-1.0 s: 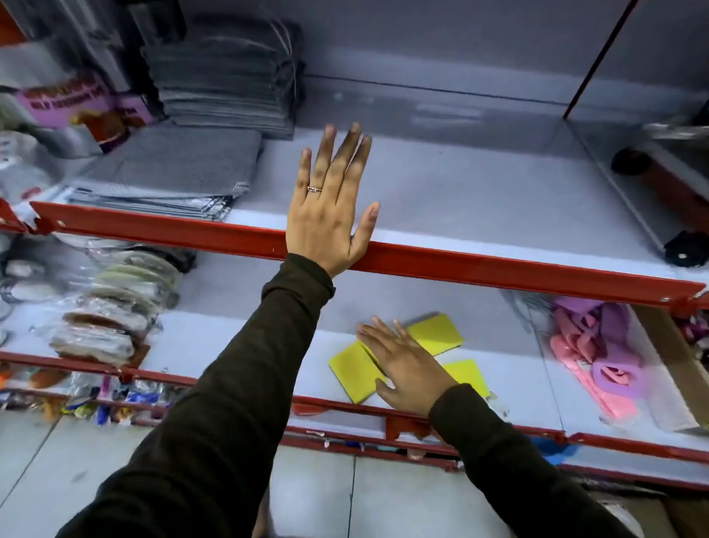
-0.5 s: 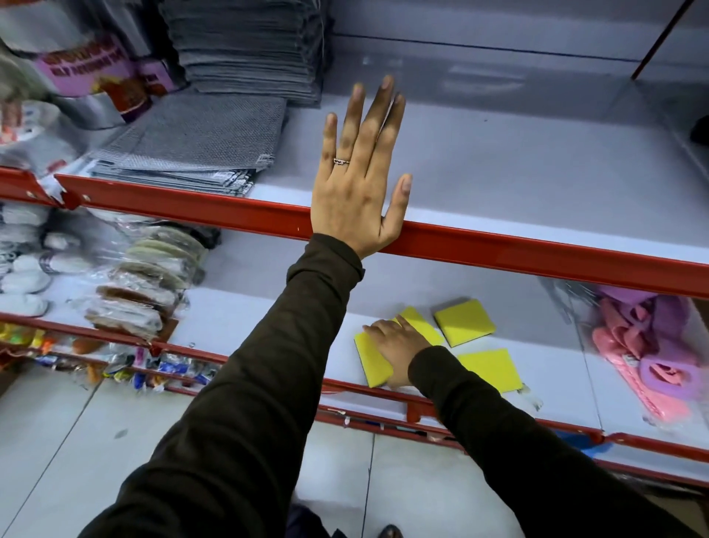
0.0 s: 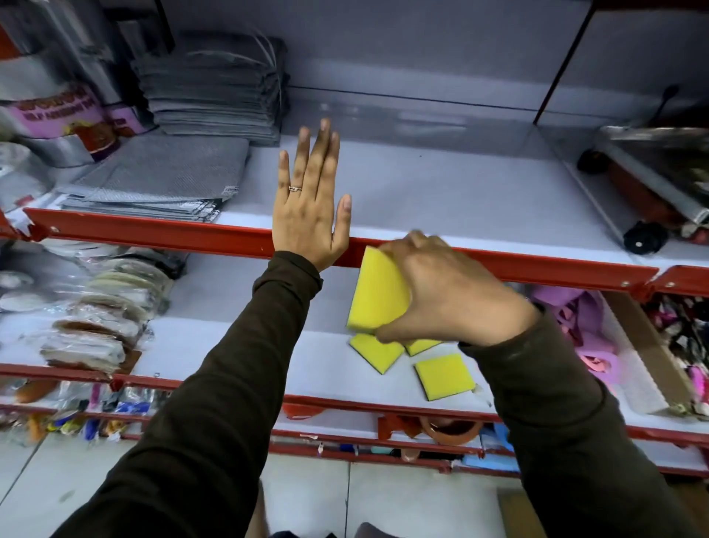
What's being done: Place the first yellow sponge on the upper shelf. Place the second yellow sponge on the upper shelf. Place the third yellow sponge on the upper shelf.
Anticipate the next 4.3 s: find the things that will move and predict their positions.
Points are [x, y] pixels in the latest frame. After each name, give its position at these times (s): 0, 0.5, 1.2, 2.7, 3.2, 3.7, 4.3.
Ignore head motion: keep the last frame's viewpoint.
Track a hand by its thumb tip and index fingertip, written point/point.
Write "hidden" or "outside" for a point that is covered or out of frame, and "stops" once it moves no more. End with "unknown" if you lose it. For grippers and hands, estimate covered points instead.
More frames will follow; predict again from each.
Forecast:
yellow sponge: [379, 292] [384, 216] stops
yellow sponge: [378, 351] [378, 351] [371, 351] [451, 222] stops
yellow sponge: [422, 345] [422, 345] [422, 345] [422, 345] [407, 329] [458, 244] [504, 227]
right hand: [378, 338]/[381, 255] [384, 239]/[388, 173] [387, 345]/[361, 325] [406, 339]/[414, 324] [400, 350]/[431, 315] [468, 281]/[458, 199] [513, 242]/[500, 199]

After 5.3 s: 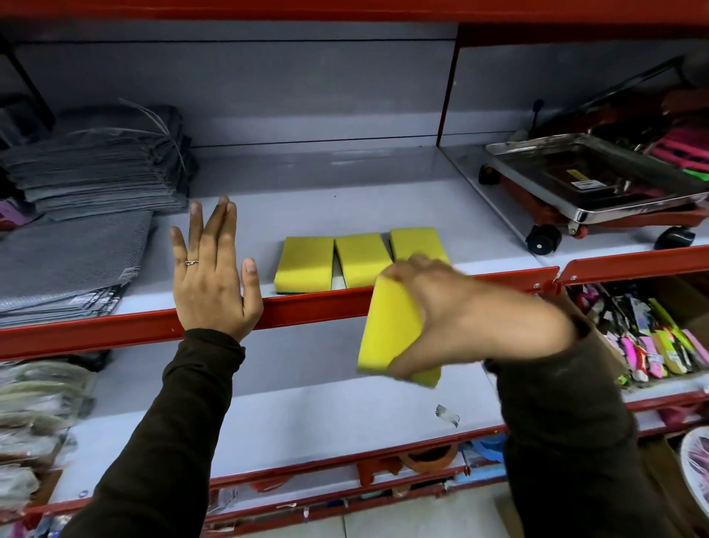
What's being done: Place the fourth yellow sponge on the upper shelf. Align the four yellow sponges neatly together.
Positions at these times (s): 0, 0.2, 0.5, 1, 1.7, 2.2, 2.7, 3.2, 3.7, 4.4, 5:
yellow sponge: [305, 264] [305, 264] [305, 264] [305, 264] [286, 269] [288, 266] [293, 272] [293, 272] [293, 272] [285, 274] [290, 277]
yellow sponge: [363, 260] [363, 260] [363, 260] [358, 257] [338, 266] [344, 267] [344, 267] [346, 268] [343, 265] [340, 267] [345, 271]
yellow sponge: [419, 247] [419, 247] [419, 247] [419, 247] [419, 247] [420, 250] [415, 256] [395, 261] stops
yellow sponge: [397, 331] [446, 217] [460, 247] [471, 247] [471, 247] [471, 247] [470, 249] [451, 254] [447, 254] [441, 255] [448, 259]
left hand: [246, 256]/[220, 204] [245, 255]/[220, 204] [244, 255]/[219, 206] [272, 267]/[275, 237] [282, 305]/[292, 291] [319, 287]/[321, 268] [432, 289]/[418, 273] [416, 292]/[397, 282] [412, 296]/[397, 278] [350, 297]/[324, 268] [354, 307]/[333, 276]
right hand: [396, 359]/[389, 269] [455, 260]/[455, 194] [477, 261]/[444, 223] [380, 294]/[362, 255] [342, 307]/[331, 277] [409, 287]/[404, 245] [465, 293]/[455, 256] [447, 299]/[435, 264] [438, 305]/[426, 267] [427, 295]/[412, 260] [426, 313]/[419, 272]

